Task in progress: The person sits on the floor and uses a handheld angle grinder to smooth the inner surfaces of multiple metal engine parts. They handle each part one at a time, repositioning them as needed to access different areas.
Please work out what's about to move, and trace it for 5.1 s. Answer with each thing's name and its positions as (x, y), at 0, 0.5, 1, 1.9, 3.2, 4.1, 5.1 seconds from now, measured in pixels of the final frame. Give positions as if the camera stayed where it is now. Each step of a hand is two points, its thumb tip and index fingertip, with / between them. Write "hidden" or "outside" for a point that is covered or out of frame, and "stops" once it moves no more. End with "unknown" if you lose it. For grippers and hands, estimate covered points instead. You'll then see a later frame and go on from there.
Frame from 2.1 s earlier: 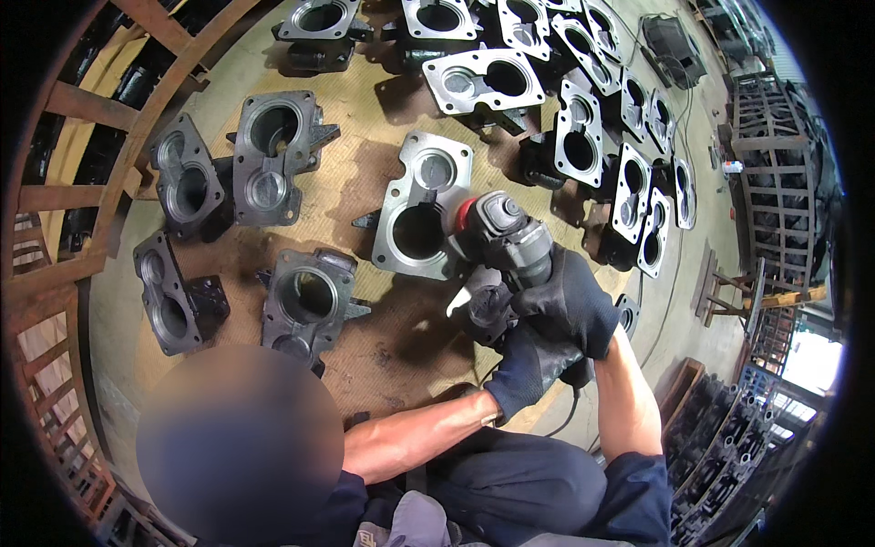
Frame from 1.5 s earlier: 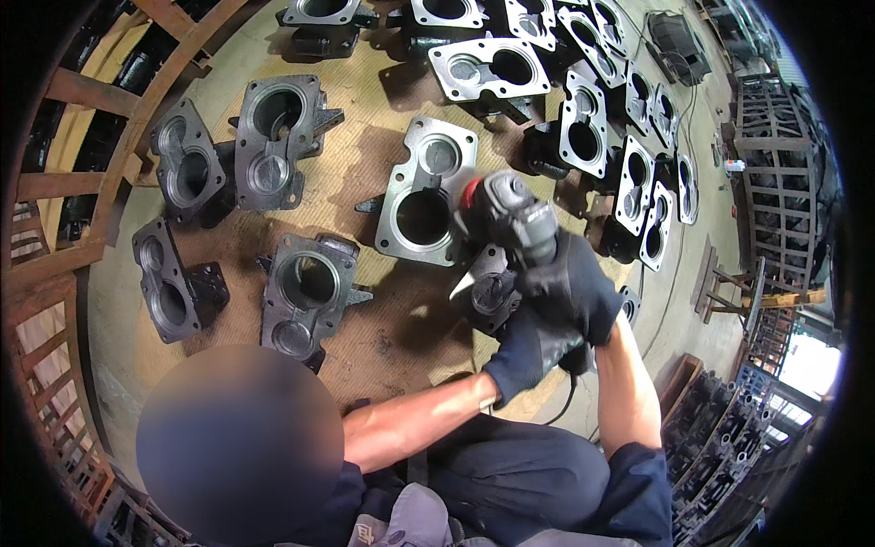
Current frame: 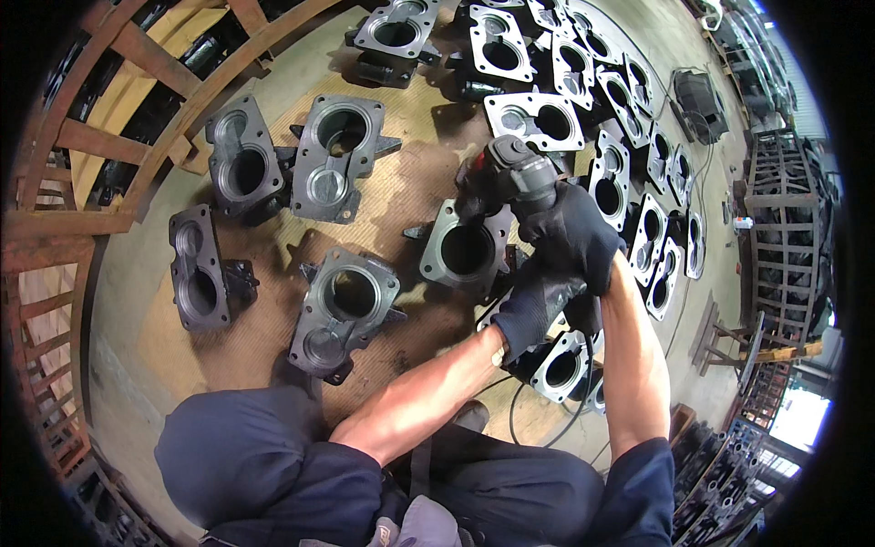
left hand: (579, 283)/(580, 276) (578, 292)/(580, 286) (563, 361)/(558, 338) (559, 387)/(554, 366) (581, 406)/(573, 367) (550, 374)/(553, 350) (566, 350)/(565, 323)
right hand: (527, 225)/(527, 200) (522, 238)/(522, 215) (501, 329)/(503, 295) (498, 353)/(506, 318) (510, 362)/(532, 327) (496, 338)/(507, 298) (507, 299)/(518, 271)

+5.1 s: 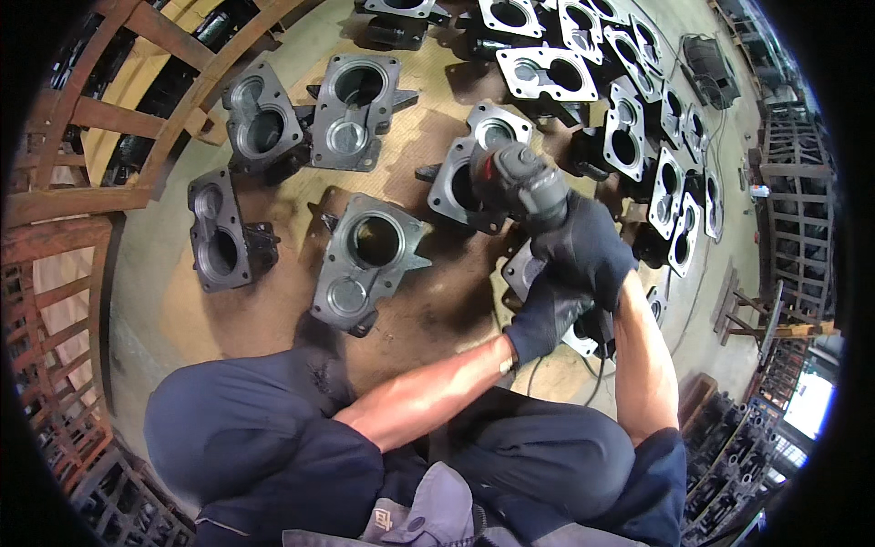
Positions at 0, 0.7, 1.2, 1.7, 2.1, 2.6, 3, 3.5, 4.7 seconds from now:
left hand: (594, 297)/(591, 270) (559, 305)/(559, 292) (594, 313)/(596, 311) (589, 312)/(589, 298) (611, 276)/(602, 256) (570, 342)/(570, 314) (556, 365)/(553, 336) (543, 304)/(533, 272) (533, 297)/(519, 270)
right hand: (533, 240)/(541, 214) (501, 251)/(506, 231) (554, 257)/(558, 236) (559, 263)/(554, 237) (574, 218)/(569, 206) (516, 314)/(519, 290) (483, 332)/(483, 302) (448, 279)/(452, 244) (430, 276)/(427, 241)

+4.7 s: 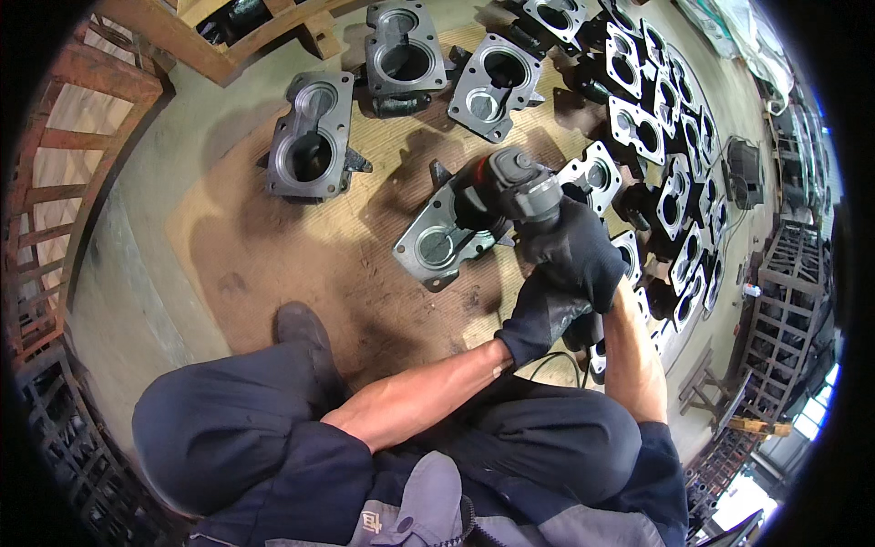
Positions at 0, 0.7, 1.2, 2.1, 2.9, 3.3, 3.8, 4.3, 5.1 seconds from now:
left hand: (589, 301)/(581, 276) (583, 313)/(575, 293) (581, 314)/(571, 290) (577, 327)/(576, 321) (567, 321)/(571, 314) (563, 329)/(566, 317) (560, 332)/(562, 316) (572, 329)/(575, 309) (566, 313)/(567, 288)
right hand: (529, 253)/(527, 223) (520, 277)/(520, 242) (515, 279)/(514, 241) (506, 289)/(510, 251) (495, 291)/(503, 251) (490, 297)/(496, 257) (487, 307)/(490, 265) (503, 297)/(505, 255) (516, 272)/(514, 237)

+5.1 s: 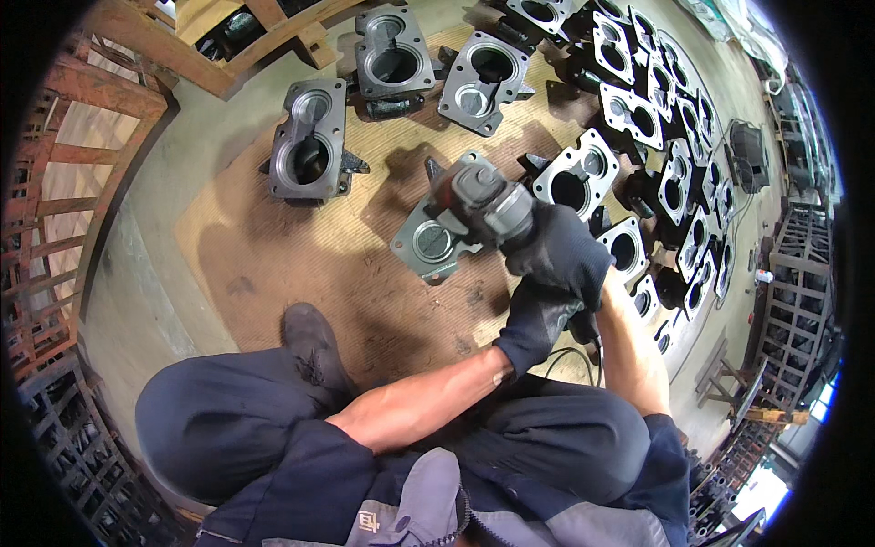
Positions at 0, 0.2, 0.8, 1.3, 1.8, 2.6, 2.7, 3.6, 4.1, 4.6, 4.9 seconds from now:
left hand: (571, 305)/(571, 280) (592, 284)/(588, 276) (560, 335)/(561, 318) (581, 365)/(582, 345) (563, 365)/(571, 342) (568, 364)/(571, 340) (570, 364)/(573, 340) (576, 364)/(582, 346) (561, 359)/(568, 328) (577, 363)/(580, 347) (572, 367)/(577, 353)
right hand: (516, 263)/(514, 229) (534, 239)/(531, 210) (497, 312)/(502, 270) (534, 334)/(546, 294) (509, 333)/(516, 297) (513, 334)/(520, 298) (514, 335)/(520, 298) (523, 333)/(532, 292) (507, 328)/(514, 288) (523, 334)/(532, 298) (523, 336)/(530, 297)

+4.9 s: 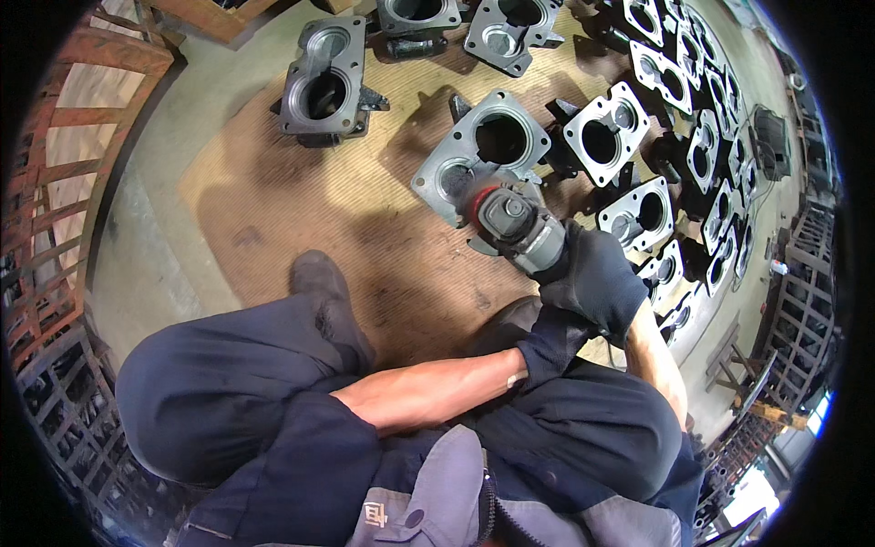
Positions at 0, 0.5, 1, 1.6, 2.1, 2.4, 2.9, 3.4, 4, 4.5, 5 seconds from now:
left hand: (591, 325)/(596, 310) (586, 328)/(596, 310) (602, 324)/(605, 309) (611, 305)/(610, 293) (612, 295)/(614, 280) (618, 303)/(618, 284) (618, 281)/(619, 253) (615, 251)/(610, 236) (600, 239)/(591, 231) (607, 268)/(598, 251) (597, 298)/(591, 270)
right hand: (545, 286)/(551, 245) (542, 285)/(552, 249) (560, 278)/(568, 239) (568, 249)/(573, 217) (579, 232)/(579, 205) (582, 243)/(583, 211) (575, 215)/(578, 183) (561, 183)/(560, 156) (528, 189)/(530, 152) (532, 216)/(536, 179) (530, 251)/(534, 212)

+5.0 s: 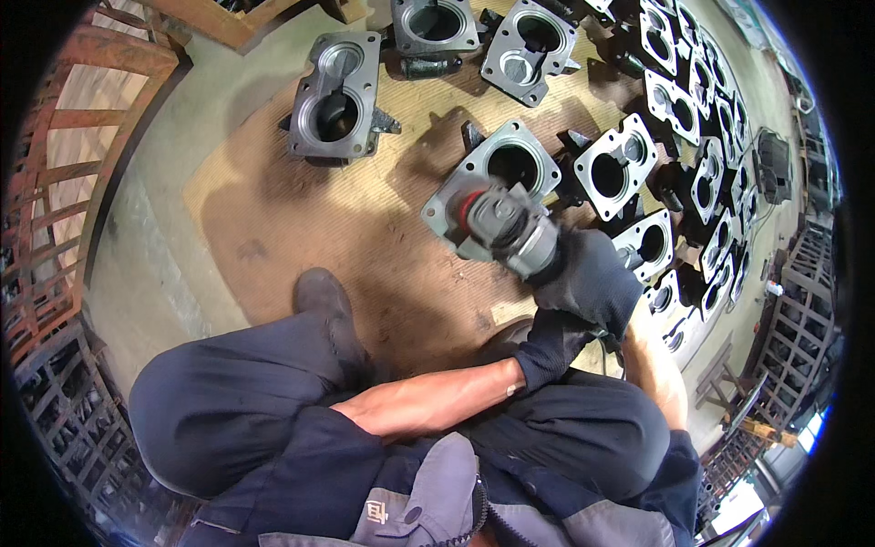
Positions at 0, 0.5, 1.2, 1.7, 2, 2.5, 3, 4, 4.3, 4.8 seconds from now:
cast metal engine part with two bores: (491, 187) (491, 187) (491, 187) (491, 187) (491, 187) (491, 187) (491, 187) (505, 208) (522, 208) (531, 211)
left hand: (598, 329)/(595, 302) (590, 335)/(593, 310) (588, 341)/(590, 320) (605, 299)/(601, 281) (614, 301)/(612, 288) (622, 303)/(618, 292) (615, 306)/(615, 279) (480, 223)/(460, 218) (517, 239)/(525, 240) (584, 355)/(591, 332)
right hand: (540, 286)/(547, 247) (541, 294)/(550, 254) (544, 302)/(558, 262) (552, 249)/(556, 216) (556, 259)/(558, 226) (567, 253)/(576, 222) (575, 246)/(581, 214) (619, 268)/(620, 240) (607, 269)/(608, 250) (564, 291)/(570, 261)

